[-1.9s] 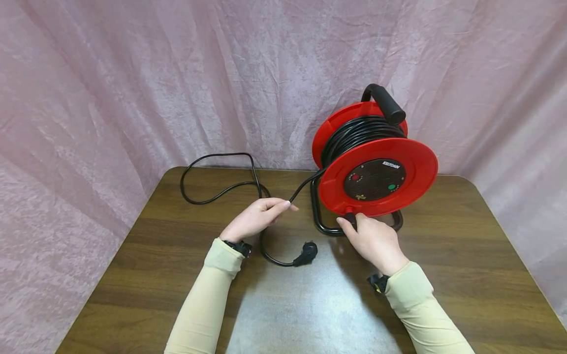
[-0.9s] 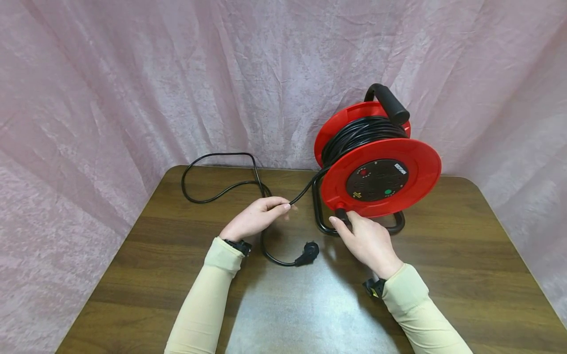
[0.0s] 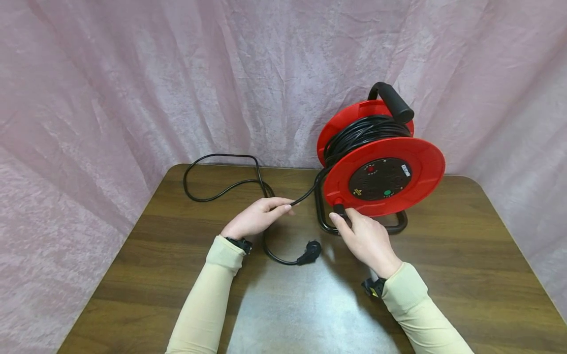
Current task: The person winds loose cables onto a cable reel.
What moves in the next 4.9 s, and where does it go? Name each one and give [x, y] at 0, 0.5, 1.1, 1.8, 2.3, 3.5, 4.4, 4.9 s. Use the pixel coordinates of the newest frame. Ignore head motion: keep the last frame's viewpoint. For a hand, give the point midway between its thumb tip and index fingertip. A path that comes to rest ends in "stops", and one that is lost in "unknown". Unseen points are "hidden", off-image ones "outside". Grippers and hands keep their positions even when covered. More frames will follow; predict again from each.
black power cable with plug: [260, 184] [258, 184] [257, 183] [253, 181] [251, 181] [248, 182] stops
right hand: [336, 221] [331, 215] [329, 205] [327, 196] [333, 189] [362, 171] [402, 164] [408, 162]

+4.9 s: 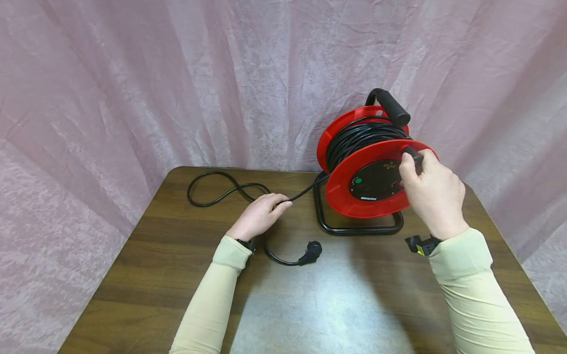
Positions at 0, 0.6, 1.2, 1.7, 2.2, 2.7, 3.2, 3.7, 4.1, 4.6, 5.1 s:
left hand: [289, 203] [287, 202] [284, 197] [284, 197] [279, 198] [276, 199] [276, 195] [268, 196] [275, 205] [282, 210] [270, 200]
right hand: [409, 162] [419, 164] [429, 168] [432, 181] [431, 187] [431, 186] [429, 190] [429, 190] [429, 190] [427, 193] [426, 196]

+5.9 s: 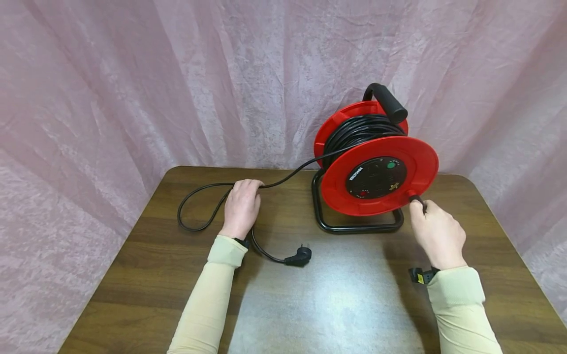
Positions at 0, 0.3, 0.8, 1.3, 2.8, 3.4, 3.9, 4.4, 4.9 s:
black power cable with plug: [239, 184] [236, 184] [239, 177] [240, 178] [258, 202] [264, 204] [268, 207] stops
left hand: [258, 189] [260, 185] [261, 175] [256, 176] [269, 196] [275, 194] [277, 200] stops
right hand: [417, 211] [402, 217] [390, 221] [372, 222] [345, 220] [334, 216] [329, 210] [330, 191] [348, 176]

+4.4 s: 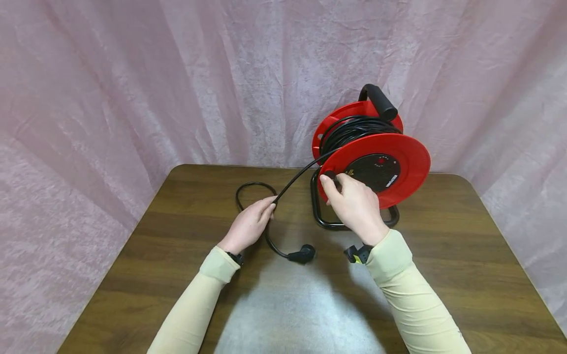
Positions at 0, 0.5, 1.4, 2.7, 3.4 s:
black power cable with plug: [270, 203] [270, 202] [260, 192] [250, 184] hidden
left hand: [275, 201] [274, 200] [260, 186] [253, 178] unknown
right hand: [325, 186] [341, 171] [403, 157] [416, 191] unknown

